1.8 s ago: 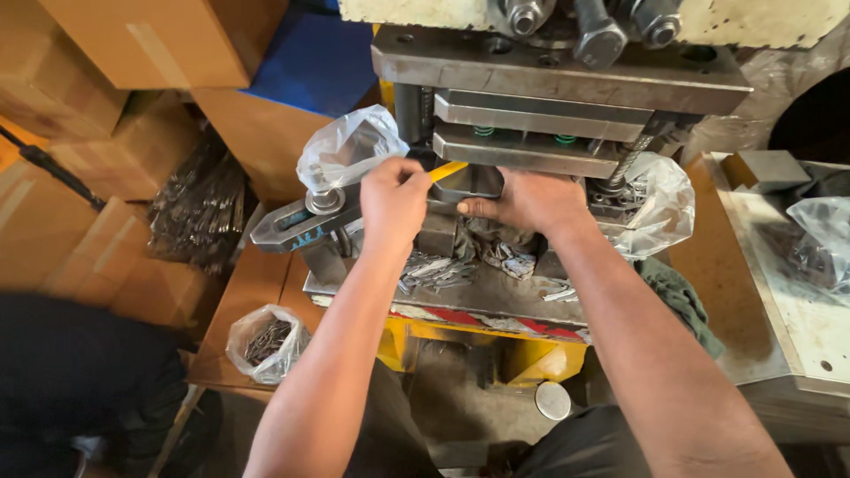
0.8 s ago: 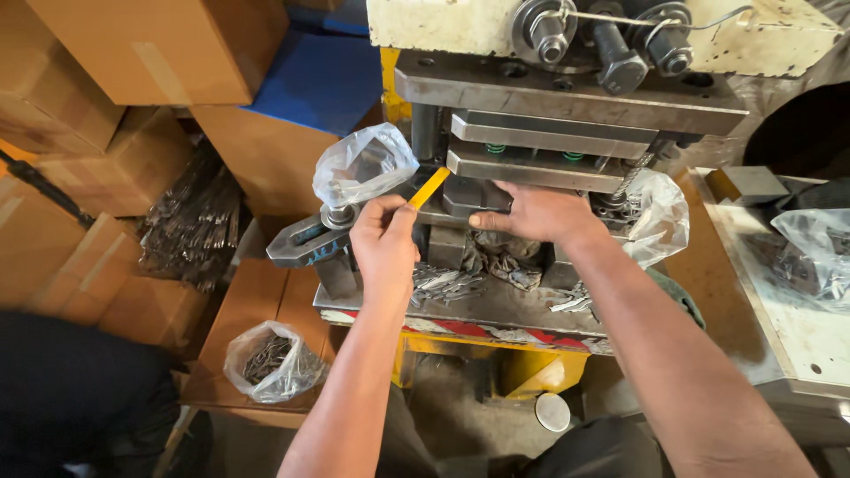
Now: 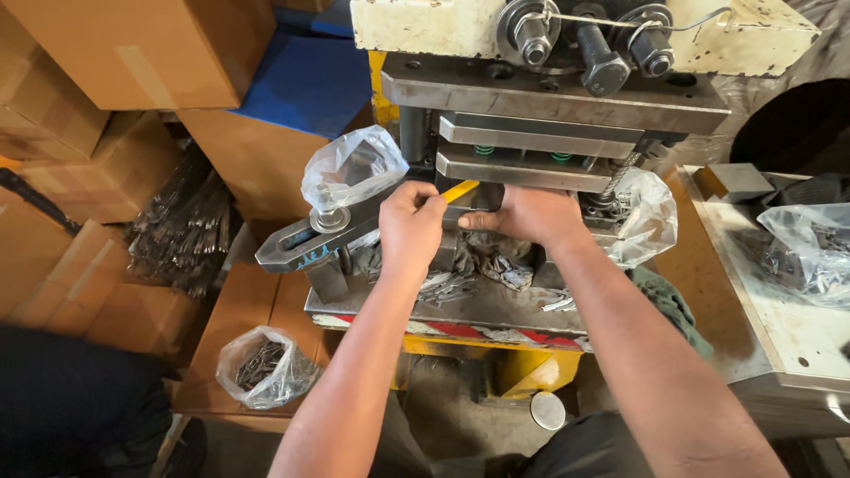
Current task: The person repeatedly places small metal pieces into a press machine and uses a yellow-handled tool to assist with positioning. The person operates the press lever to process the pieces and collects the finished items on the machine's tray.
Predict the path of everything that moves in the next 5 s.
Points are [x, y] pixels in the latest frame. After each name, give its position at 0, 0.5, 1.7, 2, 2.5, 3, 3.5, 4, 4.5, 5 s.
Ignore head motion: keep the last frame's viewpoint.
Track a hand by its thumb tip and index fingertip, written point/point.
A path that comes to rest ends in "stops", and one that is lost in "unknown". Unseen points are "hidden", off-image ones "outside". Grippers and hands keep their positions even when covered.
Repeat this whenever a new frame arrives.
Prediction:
yellow-handled tool: [458, 191] [461, 200] [417, 268] [433, 238] [424, 343] [422, 420] [423, 422] [413, 419] [417, 419] [422, 415]
left hand: [438, 199]/[440, 197] [440, 213]/[437, 210] [394, 287]/[394, 286] [406, 260]/[406, 260] [388, 369]/[389, 371] [391, 440]/[389, 437] [401, 432]/[399, 428] [389, 437]/[389, 433] [391, 437]/[391, 435] [397, 433]/[396, 430]
right hand: [460, 229]/[471, 182] [457, 232]/[482, 172] [464, 233]/[495, 179] [463, 233]/[485, 177] [468, 235]/[479, 189] [437, 237]/[460, 175] [347, 192]/[342, 184] [423, 248]/[424, 223] [469, 222]/[464, 207] [441, 209]/[447, 200]

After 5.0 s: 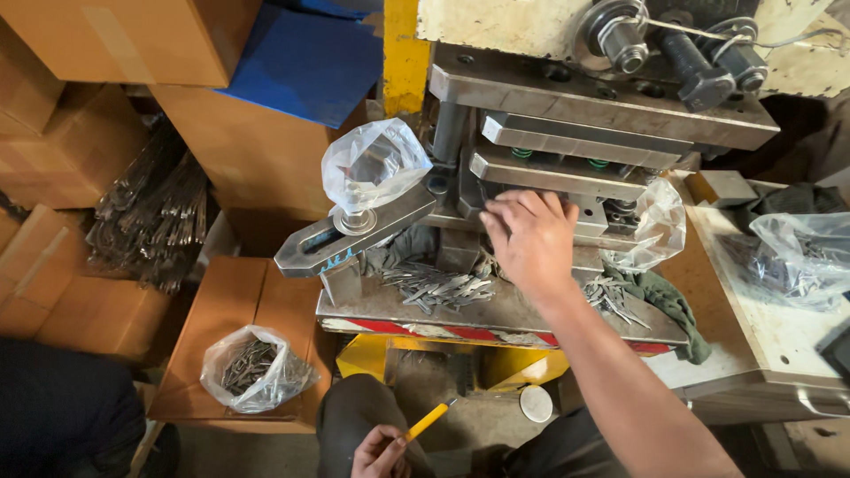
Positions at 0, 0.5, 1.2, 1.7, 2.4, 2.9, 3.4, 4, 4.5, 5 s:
yellow-handled tool: [426, 421] [424, 416] [423, 417] [420, 420] [393, 451] [420, 425] stops
left hand: [401, 442]/[400, 438] [397, 436]/[398, 437] [394, 436]/[397, 436] [395, 441]/[395, 439] [406, 401]/[407, 400] [392, 443]/[394, 443] [400, 439]/[401, 435] stops
right hand: [488, 217]/[495, 209] [482, 220]/[502, 163] [485, 238]/[503, 163] [496, 235]/[509, 164] [445, 273]/[453, 216] [512, 246]/[515, 215] [493, 307]/[493, 294] [466, 309]/[460, 297] [510, 295]/[516, 289] [517, 291]/[515, 283]

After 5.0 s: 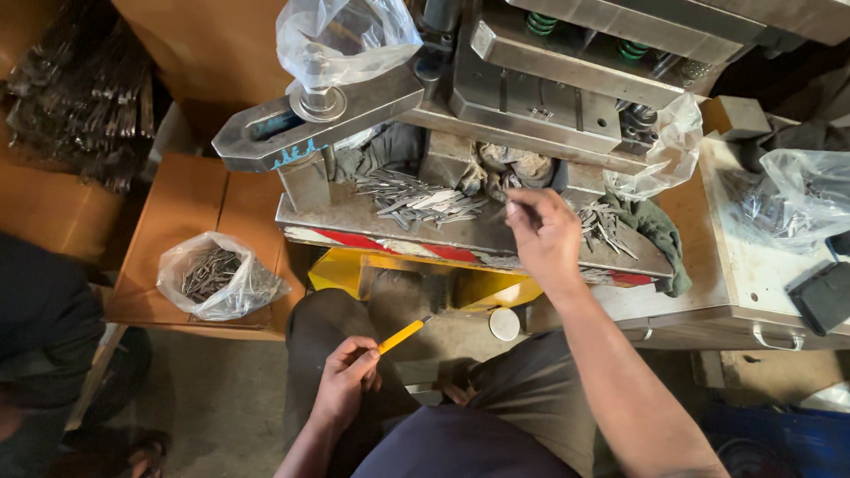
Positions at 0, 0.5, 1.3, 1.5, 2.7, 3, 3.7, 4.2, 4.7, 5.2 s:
yellow-handled tool: [401, 336] [394, 332] [405, 318] [407, 316] [402, 322] [401, 322] [404, 324] [404, 326] [403, 320] [400, 320]
small metal strip: [510, 200] [516, 158] [531, 62] [535, 43] hidden hidden hidden hidden hidden hidden
left hand: [374, 352]/[376, 350] [367, 349]/[369, 347] [379, 340]/[379, 336] [382, 337]/[383, 334] [376, 341]/[379, 338] [376, 342]/[379, 340] [378, 346]/[378, 342] [379, 345]/[381, 343] [376, 341]/[378, 338] [375, 340]/[375, 337]
right hand: [512, 205]/[511, 195] [505, 221]/[511, 215] [550, 101]/[543, 79] [521, 111]/[530, 58] [480, 78]/[528, 29] [486, 98]/[537, 26] [496, 114]/[544, 26] [485, 118]/[529, 19] [482, 115]/[496, 17] [495, 108]/[523, 27]

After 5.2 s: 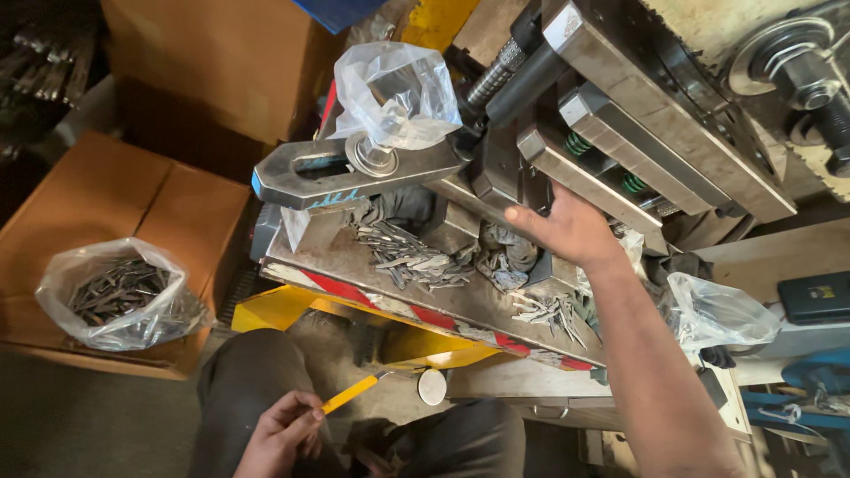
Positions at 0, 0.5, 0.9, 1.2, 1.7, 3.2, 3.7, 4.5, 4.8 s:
yellow-handled tool: [349, 393] [351, 395] [355, 395] [355, 393] [347, 403] [351, 402] [476, 234] [495, 191] [494, 184]
left hand: [318, 414]/[318, 410] [318, 418]/[320, 412] [323, 419]/[324, 416] [321, 415]/[323, 409] [314, 422]/[316, 413] [312, 418]/[317, 412] [449, 248]/[448, 247] [482, 189]/[483, 190] [480, 183]/[482, 182]
right hand: [508, 216]/[533, 157] [503, 213]/[546, 157] [504, 210]/[552, 157] [501, 243]/[533, 197] [506, 321]/[505, 321] [519, 359]/[525, 362] [517, 359]/[525, 363] [510, 355]/[517, 357] [510, 352]/[519, 355]

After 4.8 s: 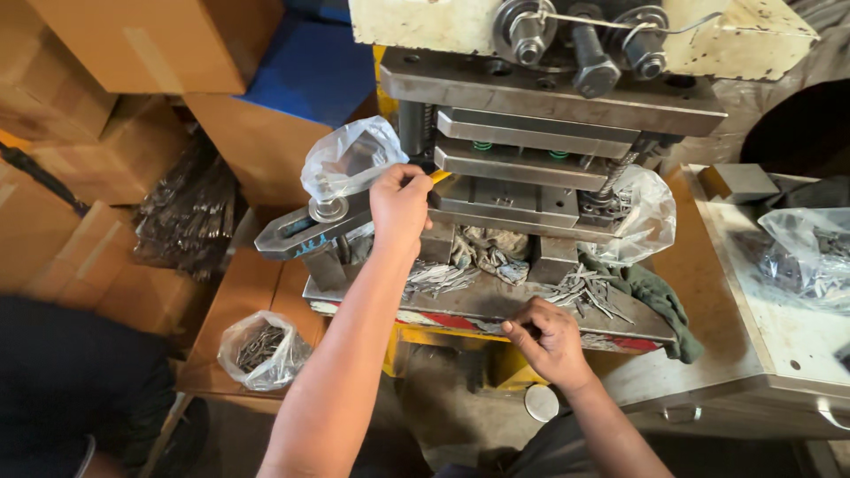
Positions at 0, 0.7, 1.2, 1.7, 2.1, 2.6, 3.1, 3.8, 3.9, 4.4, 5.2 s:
yellow-handled tool: [440, 175] [448, 174] [438, 183] [458, 182] [453, 178] [454, 188] [441, 186] [400, 391] stops
left hand: [426, 179]/[428, 177] [433, 173]/[433, 173] [420, 196]/[419, 194] [438, 182]/[438, 181] [432, 180]/[432, 179] [432, 198]/[431, 194] [420, 201]/[415, 199] [371, 405]/[369, 406] stops
right hand: [504, 326]/[516, 328] [503, 322]/[514, 324] [500, 325]/[514, 327] [498, 326]/[510, 328] [497, 326]/[507, 328] [497, 326]/[509, 329] [495, 323]/[506, 326] [410, 197]/[448, 140] [404, 192]/[437, 137] [360, 181]/[361, 173] [415, 206]/[453, 159]

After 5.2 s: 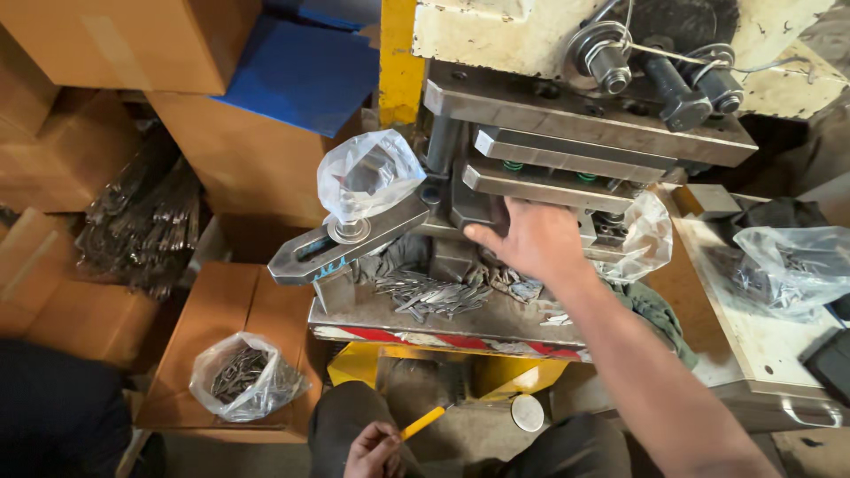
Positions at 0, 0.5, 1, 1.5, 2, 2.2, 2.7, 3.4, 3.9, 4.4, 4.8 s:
right hand: [469, 236]/[501, 188] [472, 229]/[480, 210] [488, 217]/[490, 213] [470, 243]/[481, 191] [489, 227]/[500, 168] [494, 229]/[508, 169] [496, 264]/[501, 229] [499, 313]/[507, 309] [516, 312]/[512, 289] [518, 310]/[510, 281] [523, 317]/[524, 308]

